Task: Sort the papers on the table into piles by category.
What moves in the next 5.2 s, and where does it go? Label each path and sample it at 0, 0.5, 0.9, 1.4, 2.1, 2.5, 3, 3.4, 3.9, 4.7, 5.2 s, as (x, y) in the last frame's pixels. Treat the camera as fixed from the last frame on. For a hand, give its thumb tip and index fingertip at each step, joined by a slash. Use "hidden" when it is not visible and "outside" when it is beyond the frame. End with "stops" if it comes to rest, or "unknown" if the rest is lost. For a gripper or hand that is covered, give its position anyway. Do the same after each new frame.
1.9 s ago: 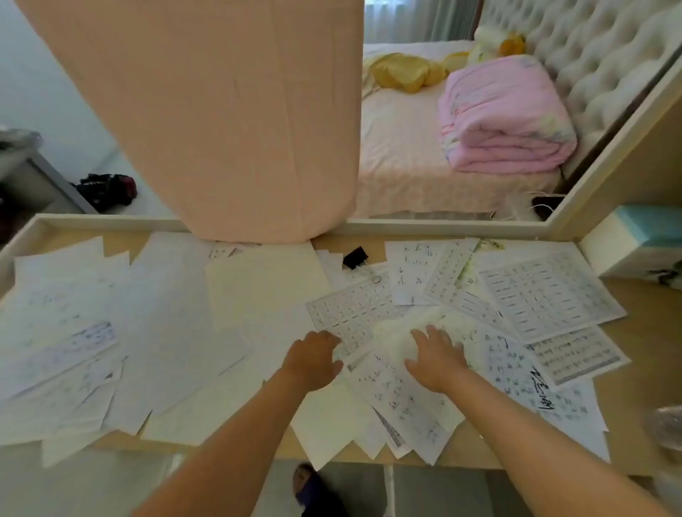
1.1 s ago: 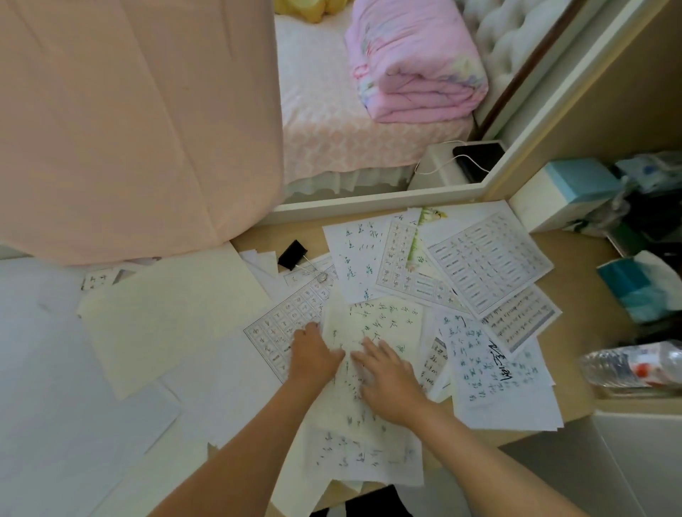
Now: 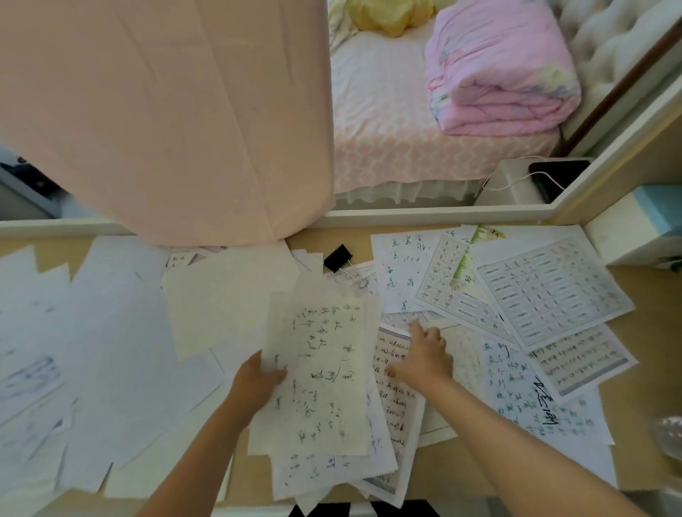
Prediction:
cream handwritten sheets: (318, 371) (328, 353) (341, 372) (364, 344) (395, 294) (320, 362) (306, 357) stops
white printed grid worksheet: (554, 292) (554, 292) (554, 292) (554, 292) (554, 292) (554, 292) (554, 292) (549, 292) (469, 328) (456, 332) (453, 340)
green illustrated writing sheet: (475, 250) (475, 250) (475, 250) (475, 250) (475, 250) (475, 250) (475, 250) (475, 250) (475, 250) (527, 369) (537, 385)
purple-bordered handwriting sheet: (581, 360) (581, 360) (581, 360) (581, 360) (581, 360) (581, 360) (581, 360) (581, 360) (555, 362) (575, 358) (571, 345)
left hand: (285, 370)/(281, 358) (296, 356)/(288, 338) (300, 361)/(306, 348) (331, 321)/(329, 306) (359, 282)/(345, 266) (291, 319)/(285, 314) (401, 327)/(397, 298) (495, 315)/(493, 288) (478, 339)/(461, 297) (432, 311)/(423, 297) (442, 312)/(432, 312)
right hand: (386, 365)/(412, 326) (402, 311)/(430, 326) (373, 329)/(378, 327) (391, 332)/(396, 315) (436, 296)/(447, 277) (353, 348)/(359, 334) (485, 345)/(479, 330) (537, 353)/(535, 322) (547, 325)/(568, 295) (522, 321)/(535, 298) (507, 322)/(503, 312)

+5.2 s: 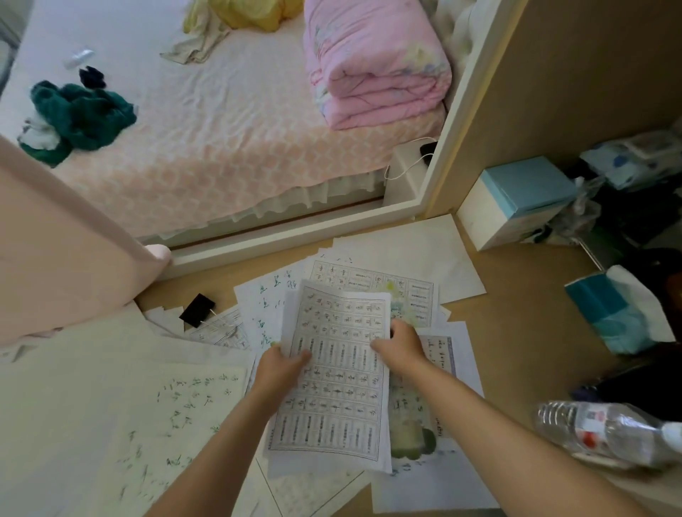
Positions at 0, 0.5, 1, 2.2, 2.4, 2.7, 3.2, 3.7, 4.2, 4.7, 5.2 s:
white printed grid worksheet: (334, 373) (277, 401) (309, 399) (394, 419) (401, 408) (382, 360) (337, 380) (319, 402) (307, 347) (325, 364) (338, 358)
white printed grid worksheet: (378, 286) (378, 286) (378, 286) (378, 286) (378, 286) (378, 286) (378, 286) (362, 320) (366, 311) (385, 323) (398, 330)
green illustrated writing sheet: (410, 410) (380, 387) (385, 385) (342, 330) (337, 331) (306, 321) (274, 351) hidden hidden hidden hidden
purple-bordered handwriting sheet: (439, 357) (439, 357) (423, 422) (316, 387) (325, 362) (381, 272) (318, 288) hidden hidden hidden hidden
left hand: (308, 352)/(302, 352) (245, 385)/(239, 379) (268, 382)/(268, 375) (308, 365)/(298, 315) (304, 350)/(295, 335) (292, 368)/(280, 353) (301, 360)/(292, 351) (270, 393)/(275, 384) (263, 376)/(256, 360) (274, 382)/(276, 368) (289, 360)/(286, 353)
right hand: (378, 345)/(372, 335) (368, 367)/(383, 315) (387, 364)/(415, 336) (391, 362)/(379, 334) (402, 353)/(397, 346) (420, 335)/(420, 328) (377, 345)/(372, 328) (371, 314)/(380, 269) (372, 330)/(391, 275) (382, 321)/(398, 282) (437, 328)/(437, 340)

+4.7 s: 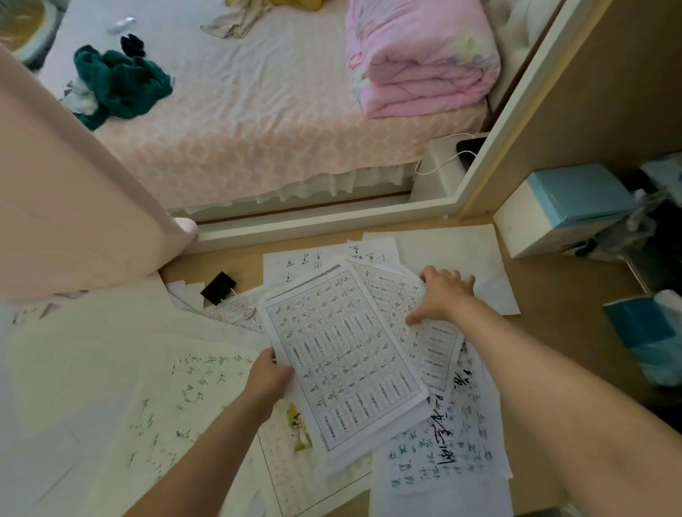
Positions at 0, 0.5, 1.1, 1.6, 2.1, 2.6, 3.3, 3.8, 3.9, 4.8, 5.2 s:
white printed grid worksheet: (341, 357) (355, 350) (374, 395) (420, 425) (417, 421) (407, 398) (381, 380) (334, 388) (339, 395) (356, 390) (356, 390)
white sheet with green handwriting: (314, 261) (314, 261) (314, 261) (314, 261) (314, 261) (314, 261) (314, 261) (314, 261) (314, 261) (232, 284) (185, 278)
white printed grid worksheet: (416, 325) (431, 336) hidden hidden hidden hidden hidden hidden hidden hidden hidden
cream sheet with faint grid: (304, 474) (304, 474) (304, 474) (304, 474) (304, 474) (301, 503) (268, 439) hidden hidden hidden hidden
left hand: (288, 369)/(291, 355) (305, 349)/(302, 341) (318, 375)/(322, 372) (373, 427)/(378, 411) (386, 435)/(386, 390) (331, 445)/(311, 374) (255, 395)/(259, 402) (279, 406)/(265, 425) (273, 413)/(271, 406) (263, 285)/(247, 265) (222, 249)/(228, 247)
right hand: (404, 321)/(423, 282) (461, 335)/(460, 347) (424, 408)/(425, 399) (463, 450)/(464, 431) (462, 450)/(473, 433) (451, 429)/(453, 413) (419, 410)/(416, 395) (372, 422)/(366, 400) (381, 421)/(369, 399) (325, 269)/(341, 228) (316, 246)/(338, 215)

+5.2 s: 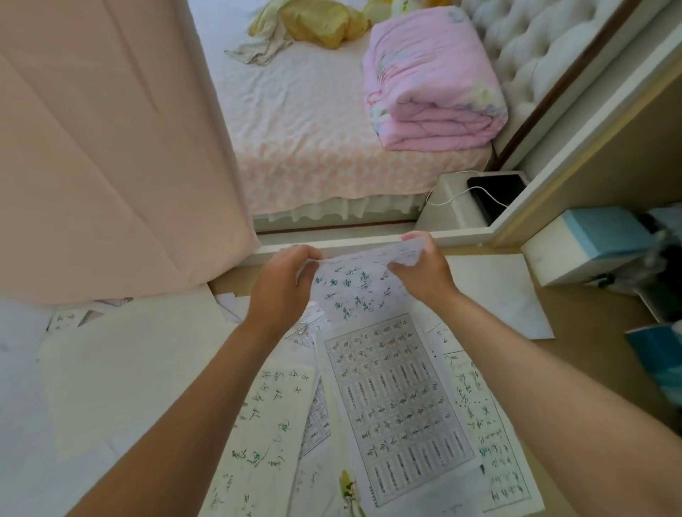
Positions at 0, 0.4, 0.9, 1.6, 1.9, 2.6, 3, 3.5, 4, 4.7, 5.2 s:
white sheet with green handwriting: (362, 282) (422, 304) (397, 428) (448, 426) (439, 447) (361, 428) (343, 425) (350, 435) (360, 441) (355, 470) hidden
cream bordered sheet with green writing: (490, 432) (490, 432) (490, 432) (490, 432) (490, 432) (490, 432) (424, 400) (443, 422) (457, 355) (408, 341) (349, 425)
left hand: (315, 260)/(321, 260) (321, 313)/(300, 289) (350, 422)/(332, 400) (378, 449)/(350, 414) (384, 432)/(363, 418) (306, 412)/(296, 399) (298, 409)/(293, 394) (303, 407)/(295, 389) (301, 392)/(301, 399) (349, 335)/(330, 309) (309, 423)/(265, 393)
right hand: (388, 264)/(406, 236) (461, 295)/(463, 294) (441, 415)/(450, 377) (502, 419)/(499, 411) (483, 432)/(477, 417) (400, 414)/(400, 384) (417, 388)/(424, 365) (428, 393)/(430, 385) (469, 315)/(474, 308) (438, 330)/(441, 325) (392, 399)/(420, 376)

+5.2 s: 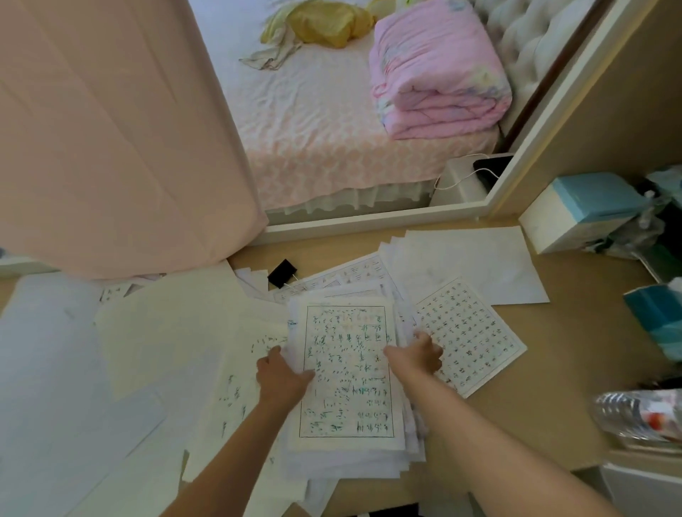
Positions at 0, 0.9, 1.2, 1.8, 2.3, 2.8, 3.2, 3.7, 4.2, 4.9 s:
cream handwritten sheets: (240, 389) (246, 438) hidden hidden hidden (270, 393) (270, 393) hidden hidden hidden
cream bordered sheet with green writing: (347, 371) (327, 373) (293, 389) (227, 392) (197, 367) (351, 390) (367, 392) (320, 391) (291, 406) (330, 383)
white sheet with black calligraphy: hidden (402, 360) (402, 360) (372, 374) (346, 380) hidden hidden hidden hidden hidden
left hand: (314, 371)/(277, 348) (243, 385)/(217, 368) (252, 378)/(229, 372) (199, 378)/(192, 372) (162, 362)/(166, 341) (314, 382)/(303, 363) (331, 375)/(306, 365) (277, 359)/(265, 346) (259, 371)/(239, 366) (226, 362)/(228, 364)
right hand: (388, 352)/(415, 334) (367, 368)/(365, 354) (332, 382)/(342, 364) (293, 387)/(318, 354) (266, 352)/(279, 344) (394, 373)/(386, 359) (399, 379)/(414, 355) (358, 373)/(361, 361) (329, 392)/(349, 366) (364, 382)/(370, 373)

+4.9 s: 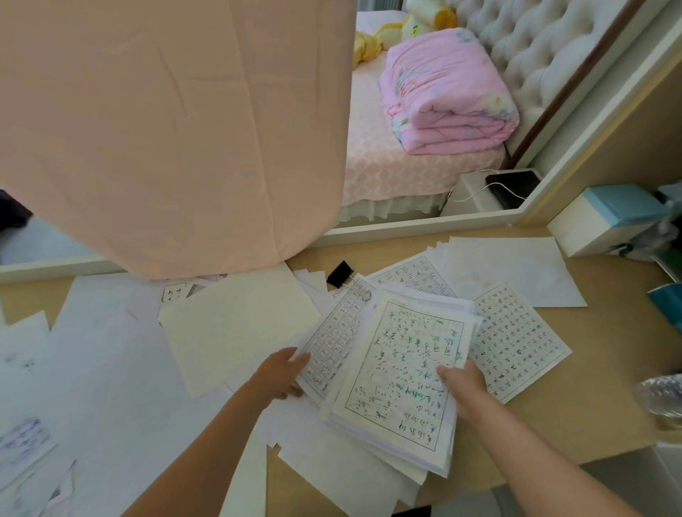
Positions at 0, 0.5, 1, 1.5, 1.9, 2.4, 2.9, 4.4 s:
cream bordered sheet with green writing: (403, 375) (404, 373) (427, 389) (443, 359) (474, 298) (482, 325) (478, 313) (446, 305)
left hand: (310, 355)/(309, 358) (347, 344)/(329, 341) (391, 356)/(372, 357) (409, 335)/(405, 313) (449, 281)/(436, 268) (449, 292)/(444, 289) (446, 256)/(440, 256) (384, 302)/(390, 299)
right hand: (438, 372)/(441, 365) (438, 365)/(438, 356) (454, 365)/(461, 346) (476, 349)/(486, 330) (509, 303)/(517, 289) (507, 308)/(519, 290) (501, 302)/(508, 276) (485, 271)/(497, 273)

